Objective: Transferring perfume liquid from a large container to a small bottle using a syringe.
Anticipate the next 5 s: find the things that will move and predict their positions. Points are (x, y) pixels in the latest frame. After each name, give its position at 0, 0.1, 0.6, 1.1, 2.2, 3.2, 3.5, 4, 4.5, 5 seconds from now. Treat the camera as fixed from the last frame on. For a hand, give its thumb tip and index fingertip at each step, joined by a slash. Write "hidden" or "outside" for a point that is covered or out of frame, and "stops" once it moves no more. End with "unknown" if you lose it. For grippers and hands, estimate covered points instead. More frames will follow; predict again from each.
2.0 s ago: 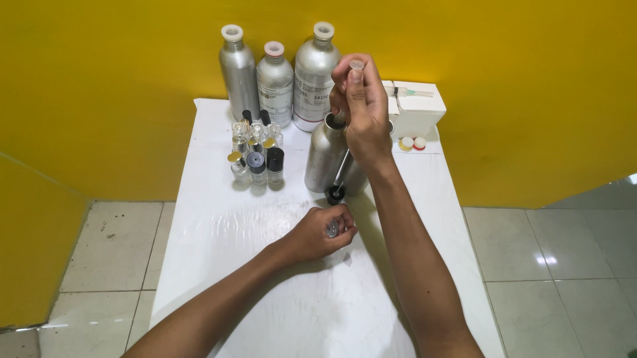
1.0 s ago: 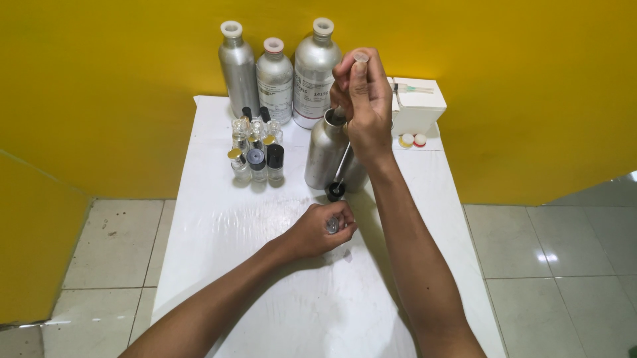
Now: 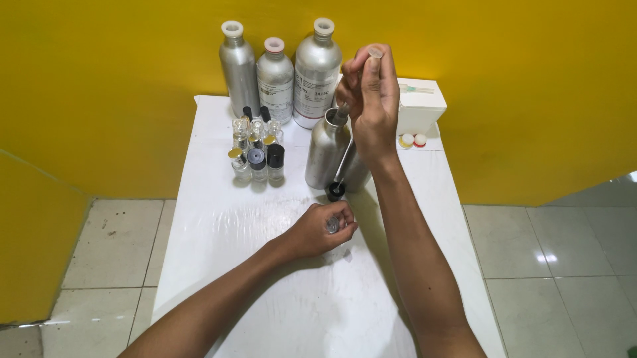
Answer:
clear plastic syringe: (357, 85) (359, 84) (360, 82) (370, 83) (438, 74) (407, 153) (400, 155) (388, 165) (393, 167) (392, 168)
small clear glass perfume bottle: (332, 226) (332, 226) (332, 226) (331, 228) (353, 221) (341, 214) (338, 215) (337, 212) (345, 213) (344, 214)
left hand: (353, 231)/(350, 228) (353, 231)/(350, 228) (353, 230)/(350, 228) (343, 238)/(350, 228) (367, 235)/(367, 226) (342, 194)/(353, 209) (342, 193)/(352, 211) (342, 191)/(353, 208) (340, 191)/(356, 209) (346, 191)/(358, 209)
right hand: (369, 63)/(354, 72) (372, 62)/(357, 71) (374, 60)/(355, 67) (399, 57)/(375, 57) (441, 81)/(457, 42) (461, 130)/(411, 167) (453, 129)/(403, 168) (420, 133)/(393, 175) (429, 131)/(408, 171) (419, 133)/(405, 171)

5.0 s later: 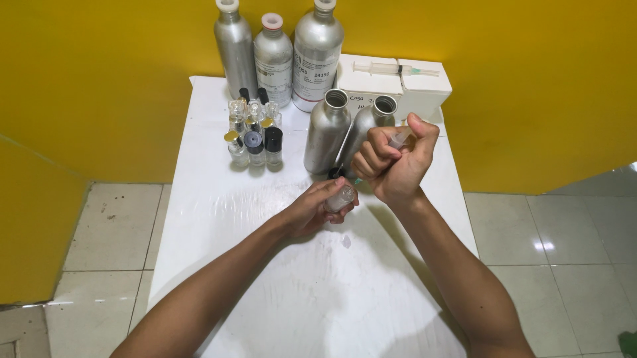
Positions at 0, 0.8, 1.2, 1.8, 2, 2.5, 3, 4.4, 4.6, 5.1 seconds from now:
clear plastic syringe: (388, 150) (353, 152) (353, 148) (361, 155) (362, 154) (370, 149) (380, 141) (397, 148) (395, 150) (386, 151)
right hand: (416, 114)/(401, 154) (360, 130)/(338, 127) (367, 124)/(342, 110) (376, 125)/(353, 125) (378, 124)/(355, 123) (388, 120)/(362, 114) (403, 114)/(373, 103) (430, 119)/(409, 158) (426, 119)/(407, 156) (411, 121)/(399, 152)

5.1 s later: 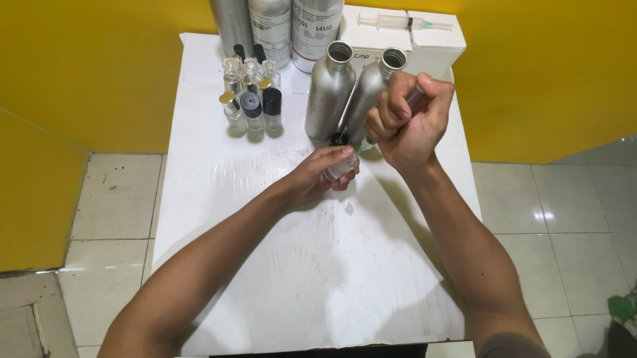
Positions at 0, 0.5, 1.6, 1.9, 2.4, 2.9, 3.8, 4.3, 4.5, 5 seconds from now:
clear plastic syringe: (398, 114) (397, 118) outside (366, 7) (361, 8) (359, 15) (364, 11) stops
left hand: (350, 147)/(357, 167) (351, 152)/(358, 168) (350, 153)/(354, 166) (351, 153)/(355, 166) (354, 152)/(358, 167) (355, 159)/(359, 168) stops
right hand: (427, 79)/(412, 115) (423, 84)/(409, 122) outside outside outside outside outside outside outside outside

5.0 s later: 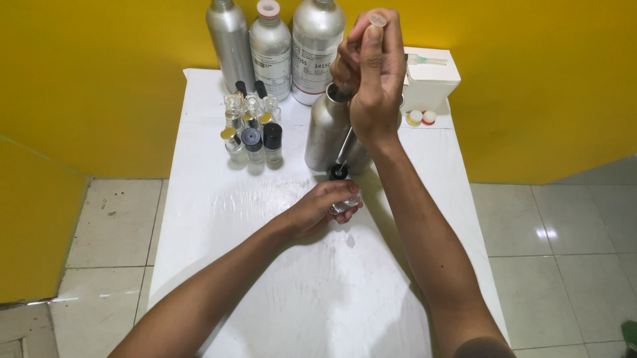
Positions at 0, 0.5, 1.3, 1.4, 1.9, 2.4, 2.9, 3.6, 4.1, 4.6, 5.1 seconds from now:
clear plastic syringe: (358, 61) (364, 55) (363, 54) (357, 58) (346, 65) (347, 62) (347, 61) (362, 45) (380, 43) (468, 53) (415, 120)
right hand: (371, 33)/(351, 42) (385, 29)/(362, 35) (386, 28)/(362, 29) (373, 32)/(350, 35) (351, 43)/(334, 47) (349, 39)/(334, 44) (349, 36)/(335, 41) (360, 41)/(357, 19) (389, 21)/outside (487, 59)/(482, 5) (431, 107)/(406, 81)

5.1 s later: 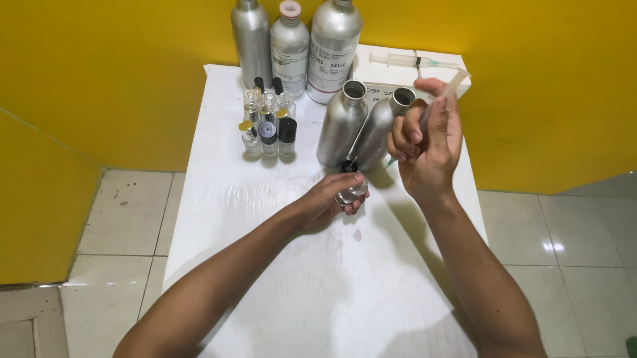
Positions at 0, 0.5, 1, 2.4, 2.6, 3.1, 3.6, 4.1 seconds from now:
clear plastic syringe: (429, 114) (424, 133) (416, 142) (418, 142) (418, 142) (408, 137) (395, 136) (403, 137)
small clear glass perfume bottle: (351, 193) (348, 192) (355, 194) (356, 198) (357, 196) (359, 196) (361, 197) (364, 203)
left hand: (361, 177)/(365, 189) (359, 174)/(364, 186) (358, 177)/(365, 183) (358, 183)/(365, 193) (353, 175)/(370, 191) (360, 185)/(370, 192) (359, 182)/(372, 190) (361, 184)/(376, 197)
right hand: (446, 103)/(423, 78) (489, 113)/(433, 143) (467, 106)/(430, 150) (453, 108)/(436, 146) (452, 108)/(435, 146) (447, 111)/(413, 131) (407, 115)/(387, 115) (429, 108)/(407, 112)

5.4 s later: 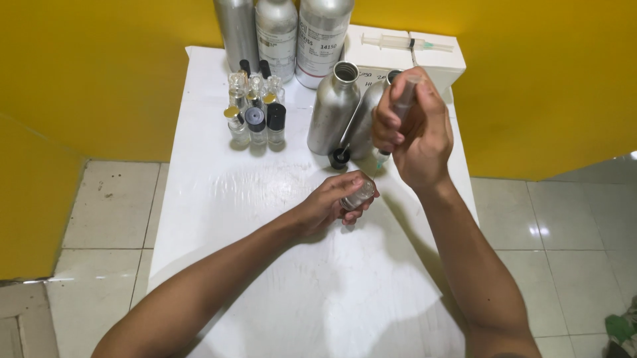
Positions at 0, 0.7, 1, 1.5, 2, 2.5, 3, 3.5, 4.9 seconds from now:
clear plastic syringe: (397, 117) (389, 0) (374, 18) (361, 26) (357, 36) (347, 47) (357, 43) stops
right hand: (432, 93)/(408, 117) (414, 4)/(388, 1) outside outside (372, 11)/(354, 4) (358, 22)/(337, 26) (373, 15)/(353, 20) (374, 13)/(355, 12) (375, 17)/(353, 20)

